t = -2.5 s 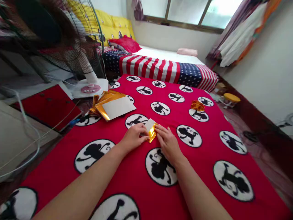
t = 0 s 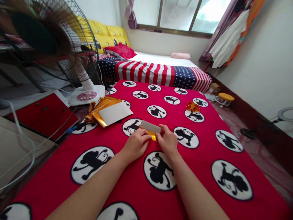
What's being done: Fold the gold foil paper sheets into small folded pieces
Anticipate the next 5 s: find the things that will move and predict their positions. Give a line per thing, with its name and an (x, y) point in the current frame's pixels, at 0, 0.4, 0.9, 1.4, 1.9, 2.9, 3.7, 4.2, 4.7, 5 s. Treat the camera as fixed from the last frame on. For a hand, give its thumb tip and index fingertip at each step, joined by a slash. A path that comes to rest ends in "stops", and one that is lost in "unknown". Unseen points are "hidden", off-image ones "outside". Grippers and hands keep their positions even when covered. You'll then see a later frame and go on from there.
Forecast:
left hand: (148, 140)/(152, 140) (144, 141)/(152, 139) (146, 141)/(151, 141) (148, 140)/(151, 139) (148, 142)/(150, 143) (147, 144)/(148, 144) (146, 142)/(145, 143) stops
right hand: (158, 133)/(159, 126) (160, 137)/(159, 131) (154, 144)/(152, 141) (154, 143)/(152, 142) (154, 143)/(152, 143) (156, 146)/(155, 146) (153, 146)/(154, 148) stops

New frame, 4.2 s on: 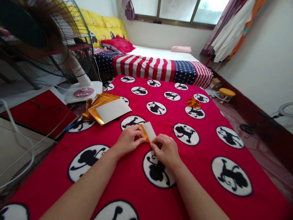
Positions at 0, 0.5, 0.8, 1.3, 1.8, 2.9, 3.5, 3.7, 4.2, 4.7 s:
right hand: (152, 144)/(153, 147) (153, 143)/(154, 147) (152, 143)/(153, 147) (153, 143)/(153, 145) (152, 142)/(149, 143) (159, 139)/(154, 136) (158, 143)/(152, 141) (156, 143)/(151, 143) (152, 143)/(149, 144) (153, 139)/(152, 141)

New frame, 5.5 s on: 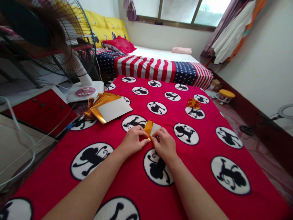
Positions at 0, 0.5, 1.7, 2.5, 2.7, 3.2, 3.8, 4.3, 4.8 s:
right hand: (153, 137)/(154, 139) (153, 137)/(154, 139) (154, 137)/(155, 139) (153, 137)/(154, 140) (153, 136)/(155, 139) (153, 137)/(154, 138) (159, 136)/(157, 135) (153, 138)/(153, 138) (154, 137)/(153, 138)

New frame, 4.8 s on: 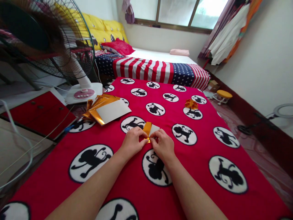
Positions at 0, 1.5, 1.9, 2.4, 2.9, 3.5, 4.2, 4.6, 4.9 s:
gold foil paper sheet: (150, 130) (147, 149) (147, 143) (147, 144) (151, 145) (150, 142) (150, 139) stops
left hand: (147, 139)/(147, 138) (145, 139)/(145, 140) (145, 137)/(148, 138) (146, 143)/(148, 141) (151, 146)/(156, 143) (146, 156)/(148, 152) (146, 150)/(146, 151) stops
right hand: (152, 138)/(151, 139) (157, 151)/(157, 155) (156, 142)/(157, 144) (156, 151)/(154, 151) (158, 148)/(153, 147) (155, 151)/(151, 152) (152, 149)/(153, 150) (151, 147)/(152, 148) (152, 146)/(151, 147)

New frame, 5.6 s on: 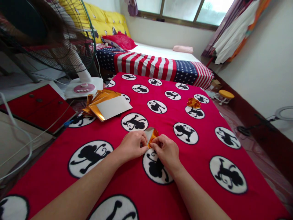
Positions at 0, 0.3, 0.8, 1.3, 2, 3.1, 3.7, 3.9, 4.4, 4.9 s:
left hand: (147, 146)/(146, 151) (146, 146)/(145, 149) (148, 146)/(152, 147) (143, 142)/(149, 147) (146, 143)/(147, 142) (151, 140)/(151, 141) (149, 139)/(149, 139) (149, 139)/(150, 140) (150, 139)/(153, 140) (150, 138)/(153, 140)
right hand: (152, 143)/(153, 144) (153, 143)/(153, 145) (153, 143)/(152, 145) (152, 145)/(148, 148) (156, 141)/(151, 143) stops

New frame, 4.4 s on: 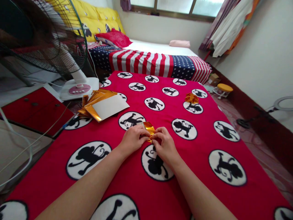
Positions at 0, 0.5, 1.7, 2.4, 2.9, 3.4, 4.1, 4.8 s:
gold foil paper sheet: (149, 130) (148, 130) (143, 138) (144, 138) (146, 138) (146, 137) (147, 138) (149, 136)
left hand: (148, 137)/(151, 138) (148, 136)/(151, 138) (135, 136)/(141, 134) (138, 138)/(140, 138) (138, 143)/(142, 145) (139, 139)/(143, 141) (142, 141)/(144, 144) (143, 137)/(143, 136)
right hand: (153, 139)/(150, 140) (152, 140)/(149, 140) (158, 138)/(150, 141) (151, 145)/(149, 144) (153, 144)/(149, 144) (154, 141)/(150, 140) (155, 141)/(151, 143) (156, 139)/(154, 137)

